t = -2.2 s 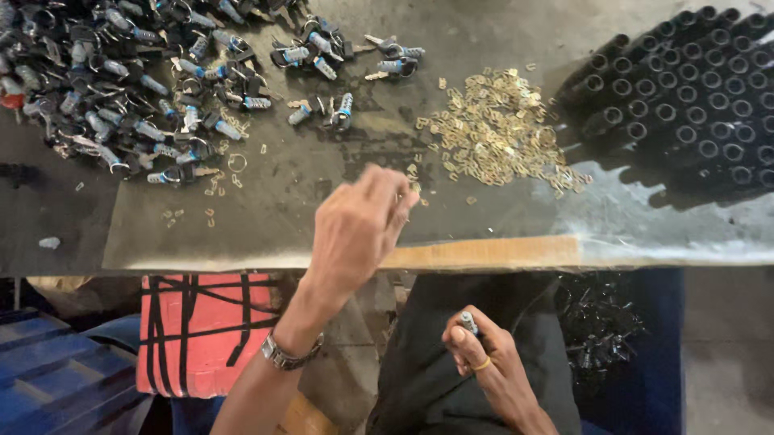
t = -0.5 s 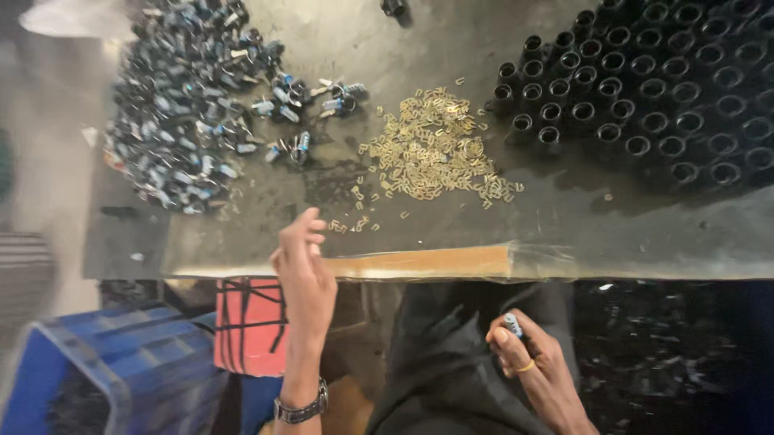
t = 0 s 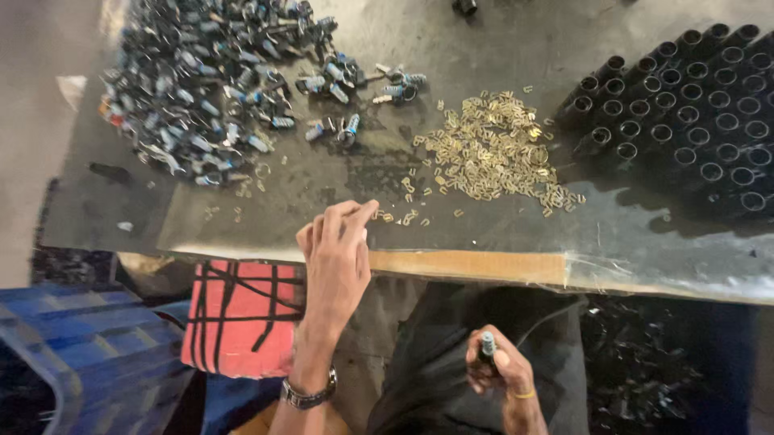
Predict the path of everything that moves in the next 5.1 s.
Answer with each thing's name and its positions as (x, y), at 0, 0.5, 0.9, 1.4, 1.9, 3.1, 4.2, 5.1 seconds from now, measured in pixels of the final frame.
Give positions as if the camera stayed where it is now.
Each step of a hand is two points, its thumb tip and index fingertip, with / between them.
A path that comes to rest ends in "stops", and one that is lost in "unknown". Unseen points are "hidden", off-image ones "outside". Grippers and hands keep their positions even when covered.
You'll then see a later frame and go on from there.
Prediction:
silver and blue lock cylinder with keys: (487, 346) (501, 327) (497, 337) (511, 343) (510, 345) (477, 346) (489, 343) (530, 389)
black tubular lock housing: (618, 158) (618, 158) (618, 158) (618, 158) (618, 158) (618, 158) (617, 367) (569, 394)
small brass U-shaped clip: hidden hidden (418, 291) (499, 341) (507, 339) hidden hidden hidden
left hand: (364, 237)/(372, 202) (362, 253)/(367, 225) (416, 294)/(410, 288) (491, 340)/(491, 330) (499, 340)/(496, 330) (477, 350)/(475, 342) (468, 339)/(487, 375) (516, 395)/(501, 413)
right hand: (492, 344)/(472, 355) (500, 336)/(481, 334) (505, 352)/(484, 339) (525, 358)/(509, 348) (520, 359)/(510, 353) (620, 190)/(661, 176) (673, 385)/(624, 354) (600, 380)/(594, 378)

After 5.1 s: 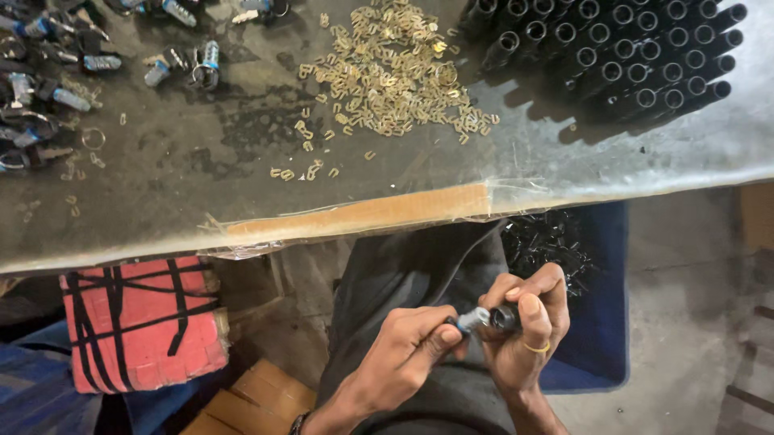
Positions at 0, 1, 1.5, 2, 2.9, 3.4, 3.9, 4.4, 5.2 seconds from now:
silver and blue lock cylinder with keys: (469, 320) (493, 332) (477, 314) (471, 305) (459, 289) (407, 199) (381, 171) (374, 174) (374, 174)
black tubular lock housing: (504, 318) (505, 329) (489, 314) (475, 326) (495, 299) (466, 224) (467, 254) (467, 281) (474, 298)
small silver metal insert: hidden hidden hidden hidden hidden hidden (459, 228) (432, 268) (457, 300)
left hand: (458, 331)/(446, 350) (485, 336)/(484, 323) (474, 328)/(456, 324) (467, 336)/(451, 333) (445, 294)/(445, 316) (409, 216)/(403, 195) (400, 207)/(379, 175) (425, 276)/(425, 264) (457, 312)/(454, 287)
right hand: (530, 297)/(523, 294) (517, 299)/(516, 316) (494, 287)/(493, 306) (478, 299)/(478, 311) (517, 267)/(489, 283) (423, 212)/(427, 203) (474, 237)/(449, 223) (487, 254)/(447, 268) (497, 272)/(484, 279)

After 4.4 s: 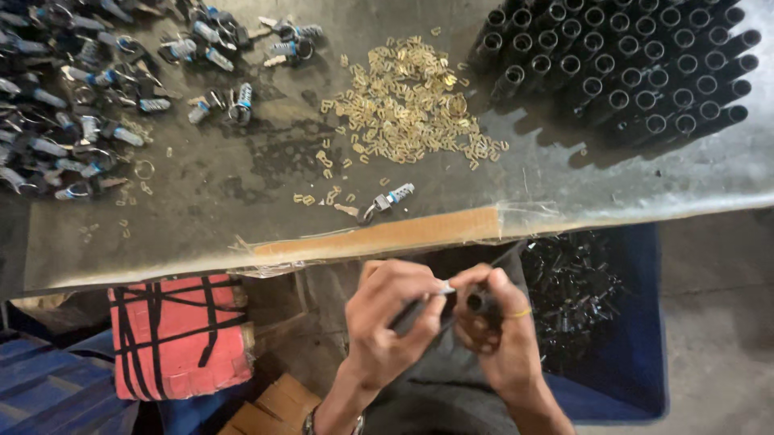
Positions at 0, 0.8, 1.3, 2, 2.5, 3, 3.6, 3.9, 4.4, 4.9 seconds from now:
silver and blue lock cylinder with keys: (387, 199) (387, 199) (387, 199) (387, 199) (387, 199) (437, 268) (466, 324) (450, 331) (474, 342) (477, 351)
black tubular lock housing: (481, 302) (488, 319) (482, 325) (509, 298) (492, 303) (490, 291) (511, 322) (515, 327) (509, 343) (494, 350)
small silver metal insert: (444, 289) (469, 321) (469, 327) hidden hidden hidden hidden hidden hidden hidden
left hand: (438, 297)/(437, 286) (470, 333)/(465, 309) (470, 340)/(463, 313) (463, 324)/(455, 287) (382, 230)/(369, 200) (416, 283)/(411, 270) (440, 319)/(448, 356) (438, 344)/(456, 370) (466, 348)/(464, 366) (466, 358)/(461, 349)
right hand: (501, 276)/(462, 289) (510, 294)/(499, 301) (508, 311)/(501, 309) (518, 276)/(505, 285) (519, 285)/(489, 292) (446, 287)/(450, 258) (474, 328)/(478, 313) (539, 298)/(520, 310) (535, 320)/(524, 322) (505, 317)/(506, 329)

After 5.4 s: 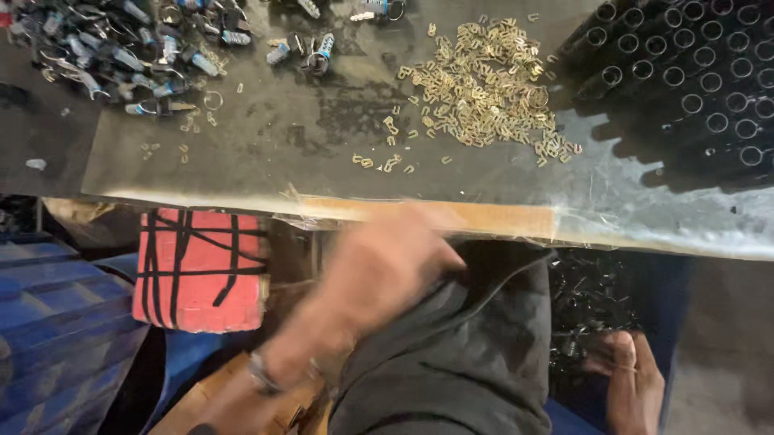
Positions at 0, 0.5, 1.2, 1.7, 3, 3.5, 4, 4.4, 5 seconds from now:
bunch of lock cylinders with keys: outside outside (296, 31) (294, 53) (279, 105) (270, 108) stops
silver and blue lock cylinder with keys: hidden hidden hidden hidden hidden (438, 300) (497, 323) (515, 297) (471, 290)
left hand: (438, 263)/(444, 236) (320, 157)/(336, 123) (333, 25)/outside outside (319, 90)/(315, 73) (408, 282)/(408, 271) (473, 312)/(472, 306) (384, 213)/(357, 156) (414, 274)/(417, 268)
right hand: (622, 330)/(608, 337) (535, 294)/(527, 280) (448, 296)/(443, 294) (408, 282)/(408, 277) (422, 290)/(420, 287) (453, 325)/(469, 298) (484, 318)/(484, 287) (505, 310)/(502, 287) (476, 304)/(465, 292)

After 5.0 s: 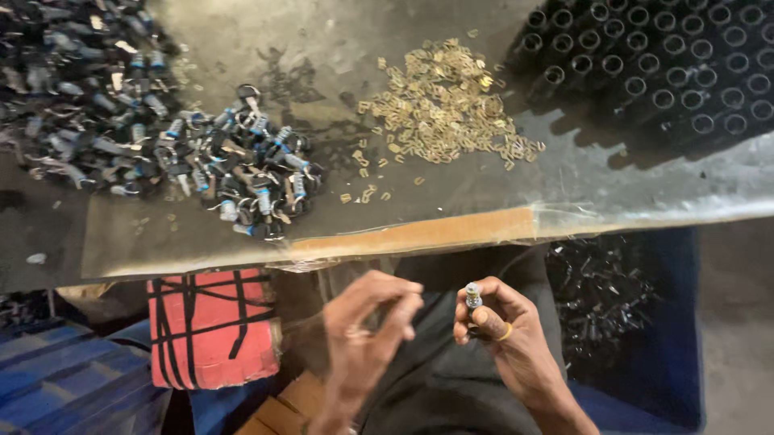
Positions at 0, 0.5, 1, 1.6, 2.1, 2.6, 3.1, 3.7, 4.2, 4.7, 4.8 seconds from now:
silver and blue lock cylinder with keys: (473, 298) (484, 295) (484, 301) (483, 302) (486, 316) (488, 311) (494, 310) (487, 325) (484, 330) (485, 323) (482, 322)
small brass U-shaped clip: hidden (467, 297) (474, 299) (479, 297) (479, 317) (490, 314) (500, 311) (496, 321) (493, 329) (493, 321) (491, 320)
black tubular lock housing: (691, 130) (691, 130) (691, 130) (691, 130) (691, 130) (691, 130) (691, 130) (691, 130) (691, 130) (564, 296) (553, 306)
left hand: (411, 295)/(413, 289) (456, 302)/(459, 286) (466, 303)/(461, 293) (472, 302)/(467, 292) (477, 317)/(474, 296) (357, 238)/(356, 227) (490, 330)/(484, 306) (476, 336)/(492, 371) (473, 335)/(490, 363) (470, 325)/(479, 361) (472, 327)/(477, 360)
right hand: (479, 311)/(467, 301) (495, 306)/(485, 304) (496, 311)/(489, 311) (489, 316)/(490, 314) (493, 331)/(493, 320) (499, 323)/(481, 309) (499, 322)/(482, 314) (644, 191)/(683, 178) (656, 156)/(701, 154) (564, 315)/(544, 285) (567, 304)/(534, 289)

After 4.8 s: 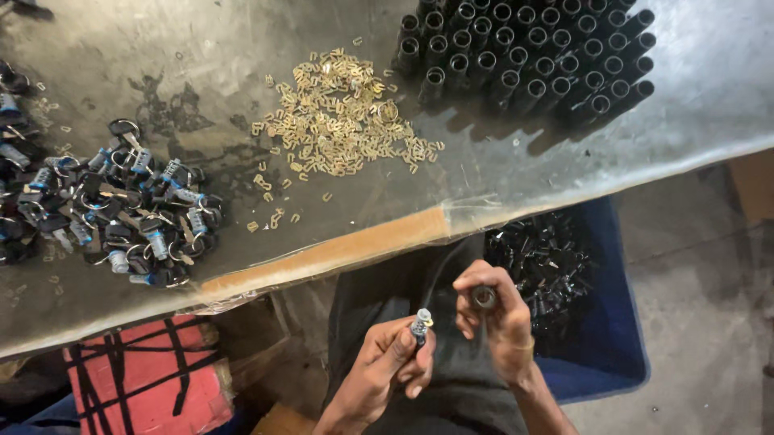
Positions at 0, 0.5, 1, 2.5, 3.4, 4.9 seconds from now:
silver and blue lock cylinder with keys: (420, 326) (434, 335) (448, 344) hidden hidden hidden
small brass U-shaped clip: (428, 323) (447, 333) hidden hidden hidden hidden
black tubular lock housing: (483, 297) (467, 325) (481, 340) hidden hidden hidden
silver and blue lock cylinder with keys: hidden hidden hidden hidden (172, 221) (434, 294)
left hand: (409, 334)/(421, 366) (423, 339)/(427, 372) (430, 360)/(420, 358) (215, 230)/(196, 199) (209, 207)/(195, 209) (357, 286)/(354, 272)
right hand: (495, 294)/(467, 282) (476, 325)/(477, 311) (476, 330)/(483, 328) (466, 304)/(465, 292) (368, 322)/(355, 315) (439, 302)/(417, 283)

